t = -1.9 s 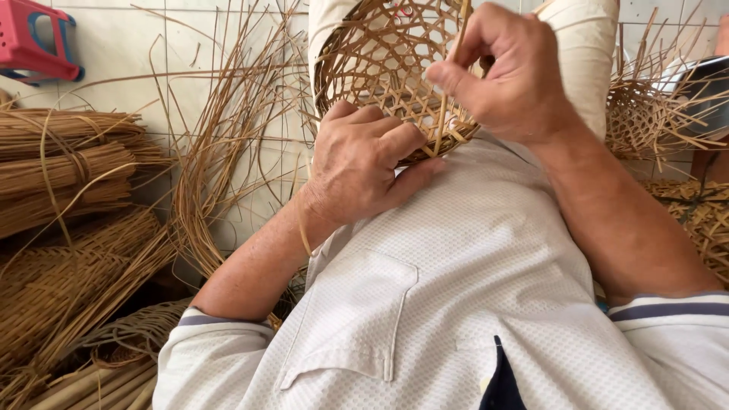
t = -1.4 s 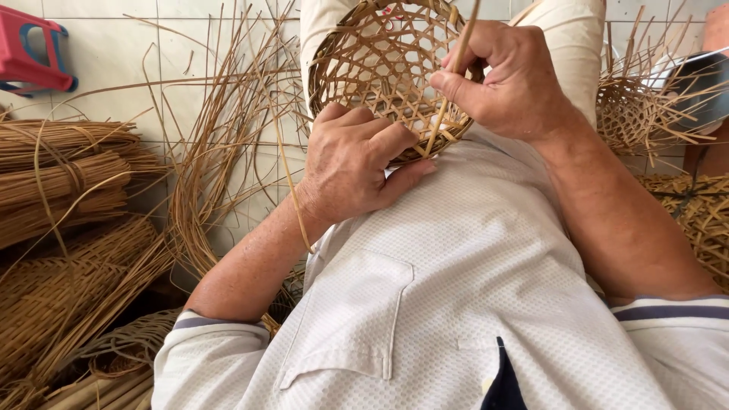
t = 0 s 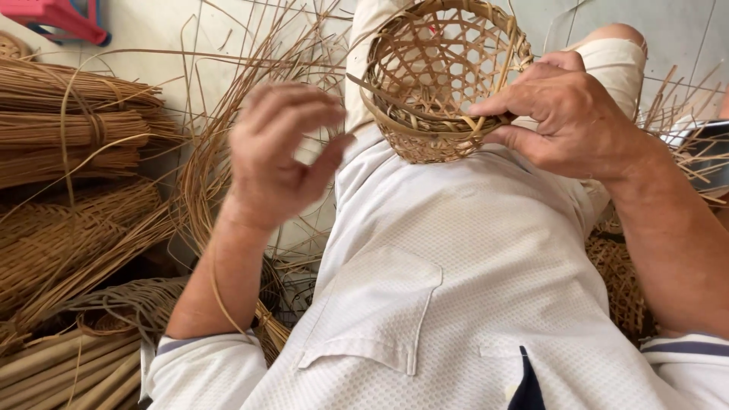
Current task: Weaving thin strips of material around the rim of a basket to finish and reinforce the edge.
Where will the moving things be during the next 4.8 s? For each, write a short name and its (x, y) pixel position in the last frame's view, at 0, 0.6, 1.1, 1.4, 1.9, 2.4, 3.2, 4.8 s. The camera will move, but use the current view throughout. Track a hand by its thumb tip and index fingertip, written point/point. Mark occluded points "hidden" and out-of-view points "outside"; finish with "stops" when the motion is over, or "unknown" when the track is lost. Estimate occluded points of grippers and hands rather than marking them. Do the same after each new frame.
small open-weave bamboo basket: (442, 80) (451, 76) (449, 77) (455, 79) (459, 75) (444, 71) (442, 80) (405, 95)
long thin pale binding strip: (505, 68) (508, 65) (515, 63) (520, 71) (519, 56) (521, 33) (524, 40) hidden
left hand: (360, 129)/(349, 116) (380, 101)/(380, 71) (369, 78)/(366, 72) (382, 69)/(386, 59) (397, 64)/(403, 75) (471, 177)/(452, 148) (478, 173)/(466, 149) (395, 168)/(390, 142)
right hand: (497, 142)/(478, 118) (506, 153)/(484, 126) (508, 156)/(484, 129) (503, 166)/(478, 140) (490, 165)/(469, 144) (474, 173)/(471, 137) (501, 138)/(495, 128) unknown

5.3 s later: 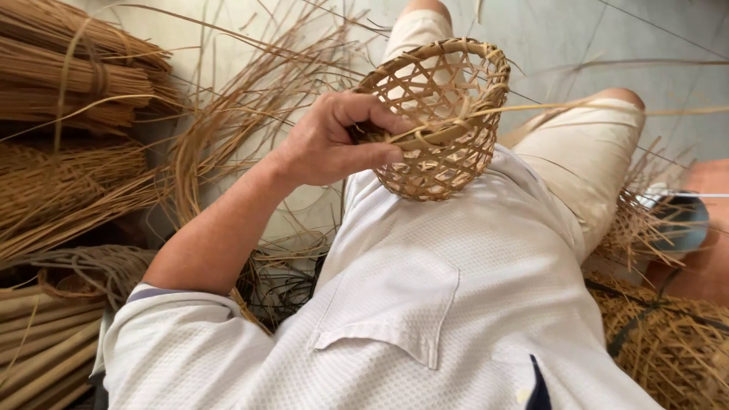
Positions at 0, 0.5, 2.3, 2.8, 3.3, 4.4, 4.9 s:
small open-weave bamboo basket: (436, 114) (437, 113) (450, 114) (453, 111) (449, 113) stops
left hand: (402, 162)/(406, 139) (419, 163)/(421, 141) (441, 199)/(453, 159) (436, 200)/(449, 159) (431, 198)/(435, 164) (432, 190)/(434, 159) (435, 193)/(436, 160)

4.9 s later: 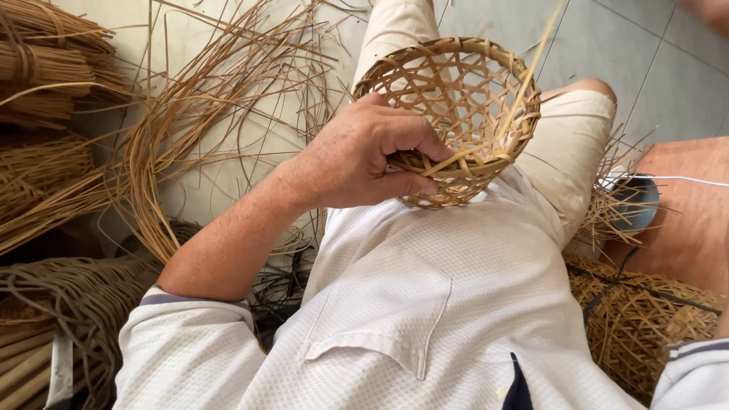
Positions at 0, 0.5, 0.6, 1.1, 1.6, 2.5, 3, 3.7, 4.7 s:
small open-weave bamboo basket: (450, 116) (448, 113) (446, 116) (445, 114) (452, 116) (448, 117) (457, 121) (460, 123) (476, 118)
long thin pale binding strip: hidden (602, 109) (592, 134) (572, 67) (584, 102) (565, 110) (498, 92) (509, 108) (491, 101)
left hand: (435, 197)/(437, 162) (440, 191)/(432, 158) (438, 192)/(430, 159) (436, 186)/(429, 157) (439, 196)/(435, 164) (446, 205)/(440, 170) (450, 204)/(442, 171) (447, 209)/(457, 175) (458, 215)/(465, 184)

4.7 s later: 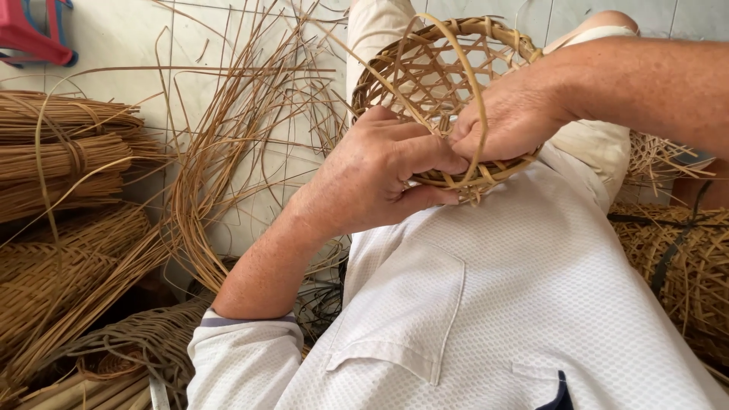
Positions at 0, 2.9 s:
small open-weave bamboo basket: (449, 102) (437, 112)
left hand: (455, 206)/(454, 173) (447, 182)/(441, 145)

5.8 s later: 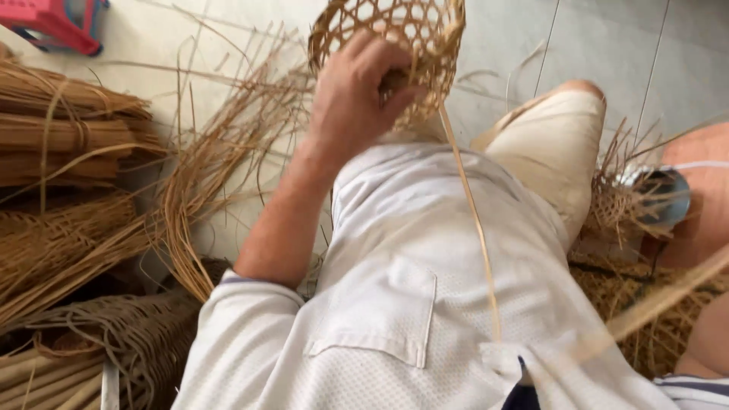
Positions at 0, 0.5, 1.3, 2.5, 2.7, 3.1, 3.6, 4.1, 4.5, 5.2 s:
small open-weave bamboo basket: (393, 51) (368, 46) (472, 75) (476, 94) (483, 99) (491, 88) (475, 83) (478, 83) (474, 98) (492, 104)
long thin pale binding strip: (478, 228) (432, 100) (518, 278) (555, 283) (569, 290) (574, 293) (554, 292) (624, 213) (596, 135) (574, 141)
left hand: (425, 84)/(402, 68) (379, 29)/(358, 35) (485, 150)/(473, 114) (487, 170)/(492, 141) (491, 182)/(501, 149) (493, 177)/(500, 143) (497, 161)/(488, 132) (490, 168)/(483, 139) (497, 186)/(486, 156) (502, 198)/(480, 178)
right hand: (657, 230)/(652, 234) (594, 305)/(552, 272) (484, 147)/(497, 164) (491, 170)/(496, 193) (498, 189)/(509, 207) (504, 193)/(515, 210) (503, 221)/(493, 199) (562, 210)/(509, 210) (583, 167)/(573, 210) (569, 181)/(570, 217)

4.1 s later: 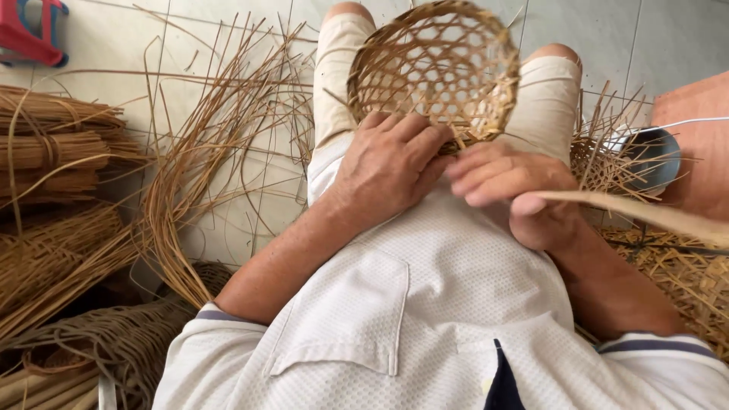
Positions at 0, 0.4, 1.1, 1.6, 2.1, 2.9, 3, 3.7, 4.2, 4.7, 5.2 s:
small open-weave bamboo basket: (434, 73) (432, 89) (452, 94) (444, 73) (459, 73) (448, 90) (447, 92) (450, 97) (448, 95) (445, 97) (445, 100)
long thin pale binding strip: (592, 199) (559, 118) (540, 124) (591, 109) (592, 102) (548, 91) (543, 90) (532, 95) (525, 91) (504, 103) (503, 86)
left hand: (457, 161)/(447, 131) (466, 179)/(452, 149) (472, 191)/(449, 172) (471, 181)/(466, 143) (465, 171)/(462, 154) (476, 192)/(457, 166) (473, 186)/(459, 166) (478, 183)/(469, 155) (479, 177)/(471, 158) (479, 178)/(470, 147) (479, 181)/(474, 157)
right hand: (527, 202)/(478, 204) (549, 153)/(544, 198) (539, 167)/(545, 204) (578, 150)/(552, 195) (555, 150)/(508, 169) (511, 122)/(497, 143) (514, 109)/(492, 133) (525, 75)/(517, 96) (522, 73)/(518, 89) (496, 81)/(500, 85) (489, 94)/(515, 107)

